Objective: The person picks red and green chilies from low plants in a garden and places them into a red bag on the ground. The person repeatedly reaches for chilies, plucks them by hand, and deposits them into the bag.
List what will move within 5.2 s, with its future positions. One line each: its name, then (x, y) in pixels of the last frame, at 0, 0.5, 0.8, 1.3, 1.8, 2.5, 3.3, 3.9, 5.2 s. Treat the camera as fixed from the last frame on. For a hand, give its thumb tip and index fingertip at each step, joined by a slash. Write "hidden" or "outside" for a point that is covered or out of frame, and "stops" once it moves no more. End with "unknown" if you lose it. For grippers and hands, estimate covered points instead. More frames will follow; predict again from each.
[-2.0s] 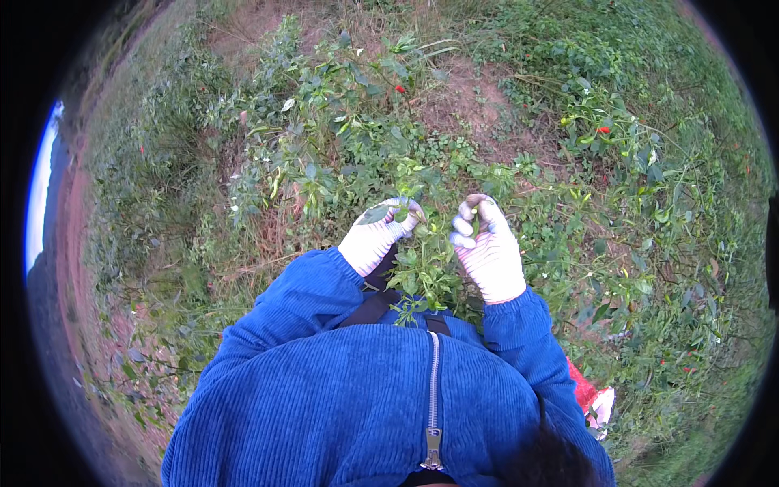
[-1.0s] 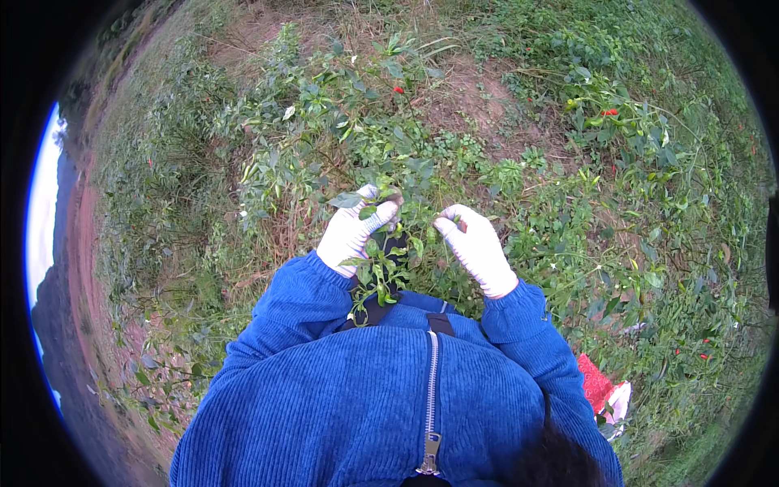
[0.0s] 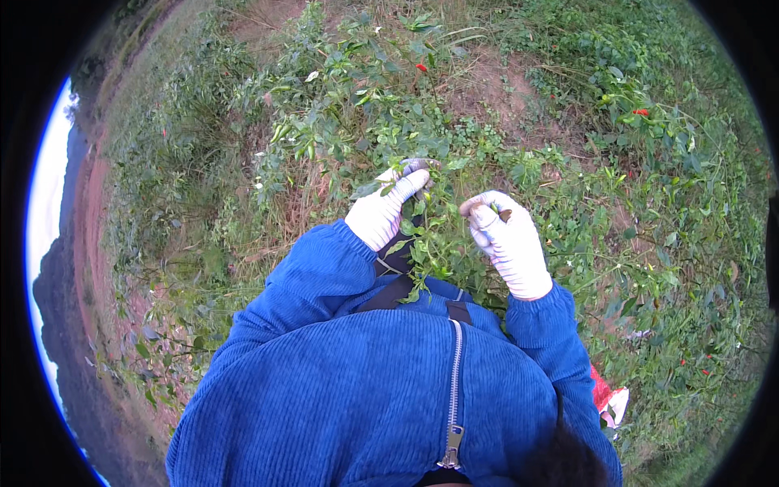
handful of green and reddish chilies: (499, 213) (487, 195) (478, 198) (497, 244) (483, 241) (470, 250) (510, 239) (591, 394) hidden
left hand: (422, 176)/(426, 166) (415, 189)/(398, 161) (447, 233)/(447, 234) (441, 211)/(441, 214) (451, 227)/(444, 215) (441, 224)/(429, 212) (442, 218)/(439, 206) (438, 214)/(439, 198) (428, 174)/(432, 154)
right hand: (473, 211)/(466, 214) (463, 191)/(465, 190) (455, 195)/(451, 189) (468, 243)/(473, 237) (461, 243)/(461, 254) (437, 254)/(451, 226) (526, 224)/(508, 221) (577, 396)/(572, 373) (613, 435)/(616, 437)

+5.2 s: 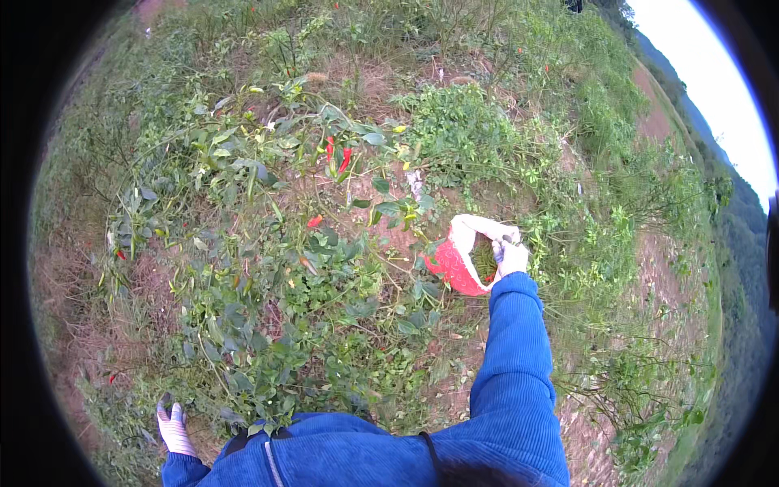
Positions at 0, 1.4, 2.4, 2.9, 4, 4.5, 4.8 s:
red bag with white lining: (470, 256) (471, 256) (457, 267) stops
left hand: (174, 405)/(164, 394) (177, 404)/(167, 391) (184, 417)/(202, 401) (172, 432)/(183, 412) outside outside outside
right hand: (503, 239)/(509, 233) (518, 241)/(517, 233) (189, 424)/(169, 407) (178, 404)/(169, 376) (306, 390)/(282, 380) (256, 388)/(234, 374) (275, 382)/(256, 367)

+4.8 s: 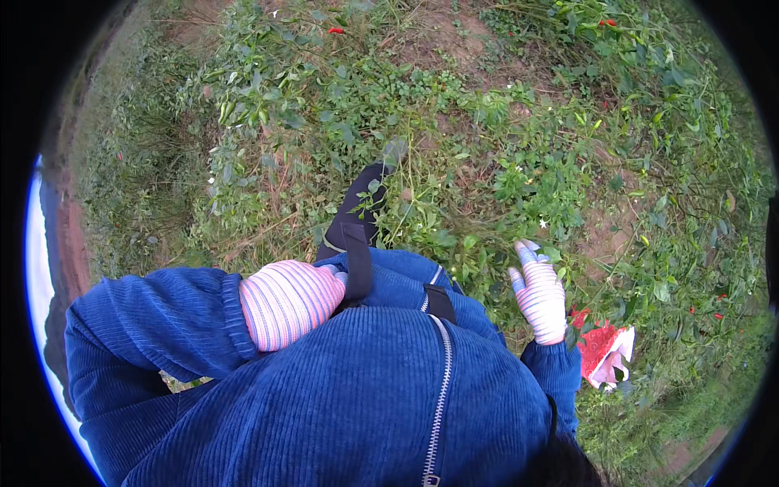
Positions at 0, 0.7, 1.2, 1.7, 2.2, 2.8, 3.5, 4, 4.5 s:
left hand: (338, 314)/(339, 289) (339, 319)/(347, 284) (340, 325)/(351, 303) (323, 297)/(333, 285) (262, 245)/(275, 243) (214, 200)/(217, 187) (222, 191)/(235, 160) (228, 154)/(236, 150) (180, 133)/(182, 119)
right hand: (513, 270)/(521, 244) (509, 284)/(518, 257) (489, 266)/(491, 240) (486, 265)/(490, 236) (464, 250)/(455, 221) (320, 178)/(309, 167) (276, 162)/(277, 153) (235, 165)/(234, 135) (227, 140)/(237, 138)

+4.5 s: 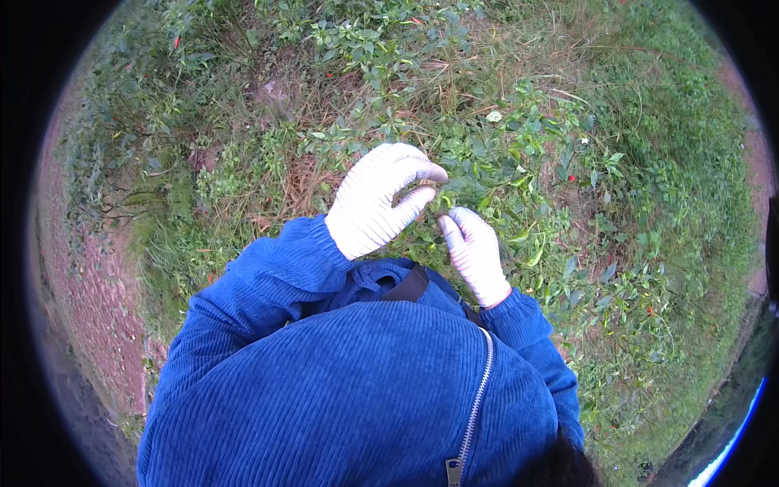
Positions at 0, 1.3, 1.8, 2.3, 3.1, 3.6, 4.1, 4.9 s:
left hand: (423, 195)/(433, 174) (369, 277)/(372, 277) (367, 304)/(374, 300) (371, 293)/(364, 283) (498, 243)/(496, 249) (471, 224)/(475, 232) (504, 203)/(505, 218) (462, 266)/(456, 265)
right hand: (441, 223)/(446, 223) (511, 225)/(510, 221) (539, 234)/(532, 231) (577, 257)/(565, 253) (566, 289)/(548, 282) (553, 308)/(539, 302) (537, 320)/(538, 317) (466, 257)/(473, 244)

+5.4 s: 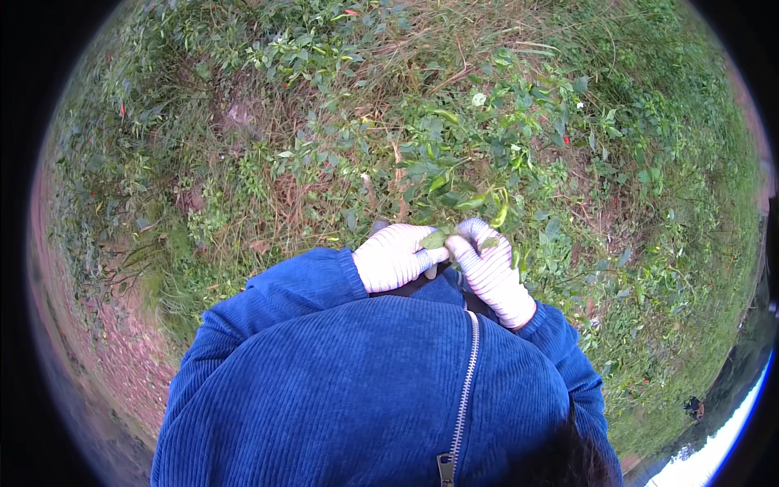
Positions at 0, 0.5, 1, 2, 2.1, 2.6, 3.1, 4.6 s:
handful of green chilies: hidden hidden hidden (404, 206) (414, 213) (428, 207) (405, 216) (433, 193)
left hand: (449, 255)/(440, 262) (416, 212)/(416, 196) (433, 215)/(426, 205) (412, 194)/(418, 201) (427, 193)/(430, 209) (441, 218)/(434, 214) (426, 200)/(431, 209) (449, 159)/(457, 187)
right hand: (453, 241)/(452, 245) (448, 216)/(458, 211) (438, 203)/(443, 196) (465, 185)/(463, 186) (461, 185)/(458, 188) (445, 195)/(444, 195) (455, 188)/(458, 190) (488, 169)/(482, 163)

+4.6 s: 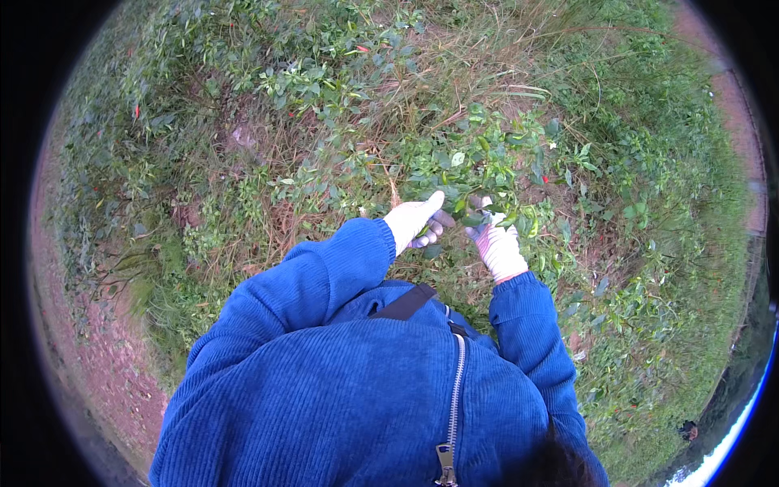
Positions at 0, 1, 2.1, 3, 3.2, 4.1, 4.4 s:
handful of green chilies: (425, 229) (435, 237) (412, 258) (437, 212) (428, 213) (413, 193) (408, 187)
left hand: (441, 197)/(448, 224) (450, 215)/(455, 228) (433, 251)/(439, 258) (448, 215)/(443, 210) (439, 218)/(432, 211) (442, 213)/(442, 203) (416, 190)/(413, 187)
right hand: (477, 207)/(472, 202) (456, 216)/(457, 211) (465, 225)/(459, 214) (444, 230)/(442, 210) (439, 229)/(437, 222) (432, 243)/(430, 235) (435, 247)/(431, 241)

